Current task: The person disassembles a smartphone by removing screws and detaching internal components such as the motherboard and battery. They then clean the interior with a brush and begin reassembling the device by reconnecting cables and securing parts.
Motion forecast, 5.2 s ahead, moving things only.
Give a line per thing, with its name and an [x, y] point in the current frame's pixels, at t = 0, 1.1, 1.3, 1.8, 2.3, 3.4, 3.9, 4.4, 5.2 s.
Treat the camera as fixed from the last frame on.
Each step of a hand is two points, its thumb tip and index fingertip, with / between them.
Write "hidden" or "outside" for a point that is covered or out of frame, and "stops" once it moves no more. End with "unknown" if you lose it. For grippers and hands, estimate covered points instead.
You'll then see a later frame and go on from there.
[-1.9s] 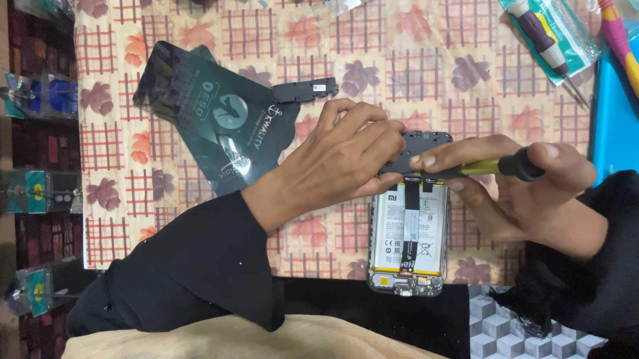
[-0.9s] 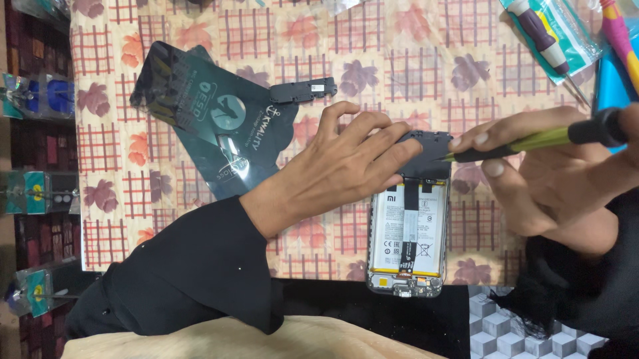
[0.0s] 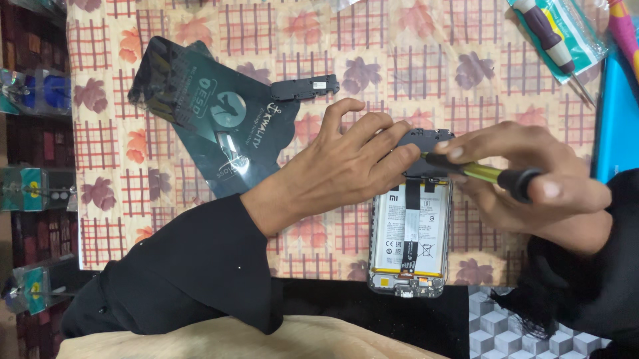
green and black screwdriver: [481, 173] [550, 167] [557, 163] [523, 126] [575, 173] [541, 190] [488, 220] [447, 198] [515, 191]
black plastic motherboard cover: [423, 152] [425, 148] [404, 107] [333, 54] [327, 55] stops
left hand: [404, 175]/[413, 147] [403, 179]/[403, 144] [393, 141]/[380, 101] [324, 82]/[318, 53] [405, 196]/[414, 157] [401, 200]/[411, 165] [399, 201]/[409, 164] [399, 199]/[407, 164] [401, 197]/[409, 149]
right hand: [453, 173]/[533, 166] [489, 160]/[629, 178] [504, 156]/[636, 182] [492, 143]/[502, 106] [477, 191]/[467, 162] [515, 184]/[481, 177] [461, 213]/[455, 205] [459, 211]/[446, 207] [492, 203]/[485, 199]

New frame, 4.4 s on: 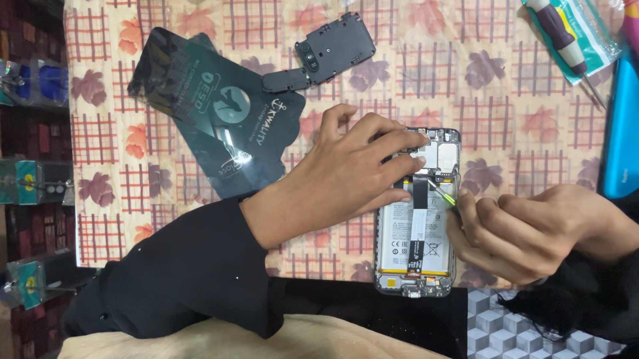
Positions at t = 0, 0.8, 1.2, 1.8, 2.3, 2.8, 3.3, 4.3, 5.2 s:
green and black screwdriver: [452, 201] [525, 198] [532, 184] [478, 173] [491, 182] [436, 291] [445, 282] [514, 287] [488, 148]
opened smartphone with Mi battery: [417, 212] [416, 215] [419, 217] [419, 217] [419, 217] [416, 211] [419, 199] [416, 201] [436, 209]
small charging board with antenna wire: [421, 287] [421, 287] [421, 287] [421, 287] [421, 287] [421, 287] [421, 287] [430, 279] [529, 87]
left hand: [404, 202]/[413, 166] [406, 200]/[416, 151] [405, 191]/[420, 131] [403, 182]/[418, 132] [404, 169]/[410, 132] [408, 249]/[430, 143] [411, 231]/[419, 132] [409, 229]/[416, 131] [410, 232]/[415, 113]
right hand: [464, 215]/[452, 210] [500, 209]/[494, 206] [467, 189]/[472, 168] [462, 196]/[477, 158] [477, 210]/[485, 167] [434, 316]/[422, 283] [449, 272]/[426, 267] [505, 286]/[500, 281] [462, 166]/[479, 134]

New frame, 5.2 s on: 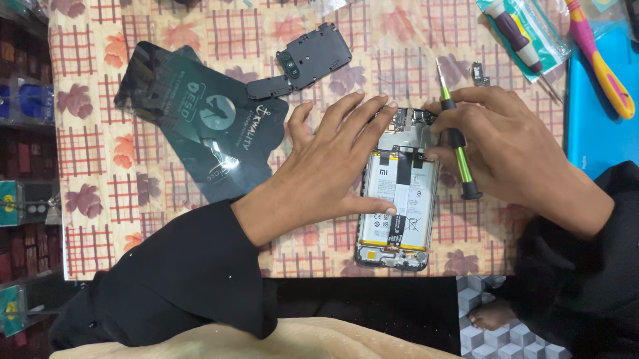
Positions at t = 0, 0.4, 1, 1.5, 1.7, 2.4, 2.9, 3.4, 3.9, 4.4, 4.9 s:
green and black screwdriver: [456, 138] [494, 119] [597, 24] [586, 100] [622, 80] [529, 222] [542, 155] [553, 98] [545, 42] [538, 38] [544, 35]
phone motherboard: [407, 132] [413, 128] [511, 11] [515, 10] [515, 10] [515, 10] [515, 10] [515, 10] [496, 26] [488, 38] [485, 55]
black and white flex ribbon cable: [401, 197] [401, 197] [401, 197] [401, 197] [401, 197] [411, 206] [414, 193] [418, 191] [419, 198] [420, 270] [426, 242]
left hand: [391, 221]/[388, 108] [391, 218]/[384, 98] [396, 223]/[399, 147] [390, 256]/[393, 182] [397, 240]/[407, 191] [380, 286]/[419, 234] [388, 264]/[432, 215] [397, 262]/[429, 201] [402, 251]/[420, 222] [400, 254]/[418, 239] [394, 247]/[414, 228]
right hand: [434, 156]/[447, 125] [454, 135]/[487, 101] [547, 32]/[597, 2] [543, 71]/[563, 59] [607, 62]/[623, 52] [478, 231]/[509, 227] outside/[429, 357] [516, 100]/[517, 85] [490, 60]/[520, 29] [489, 72]/[525, 36] [489, 65]/[530, 20]

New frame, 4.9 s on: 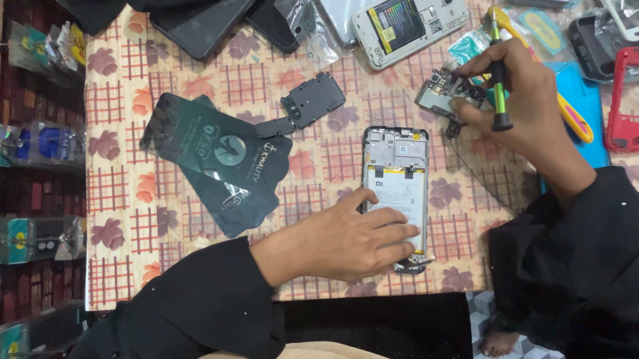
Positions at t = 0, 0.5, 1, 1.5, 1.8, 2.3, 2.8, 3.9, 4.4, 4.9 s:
green and black screwdriver: [497, 78] [532, 106] [448, 148] [438, 149] [443, 165] [443, 148] [406, 165] [425, 166] [430, 184] [423, 183]
phone motherboard: [449, 96] [442, 115] [396, 161] [393, 159] [391, 158] [392, 157] [376, 151] [390, 156] stops
black and white flex ribbon cable: [417, 259] [381, 315] [383, 316] [400, 221] stops
left hand: [388, 266]/[405, 247] [393, 271]/[408, 265] [391, 287]/[411, 278] [376, 206]/[387, 188] [376, 208]/[382, 178] [377, 210]/[382, 179] [379, 204]/[376, 179] [378, 204]/[380, 180] [376, 204]/[379, 178] [375, 202]/[382, 174]
right hand: [457, 102]/[484, 67] [467, 109]/[507, 92] [409, 152]/[419, 139] [409, 160]/[414, 139] [417, 180]/[420, 163] [412, 177]/[421, 151] [417, 167]/[397, 148] [425, 179]/[418, 163] [414, 200]/[414, 183] [412, 202]/[407, 177]

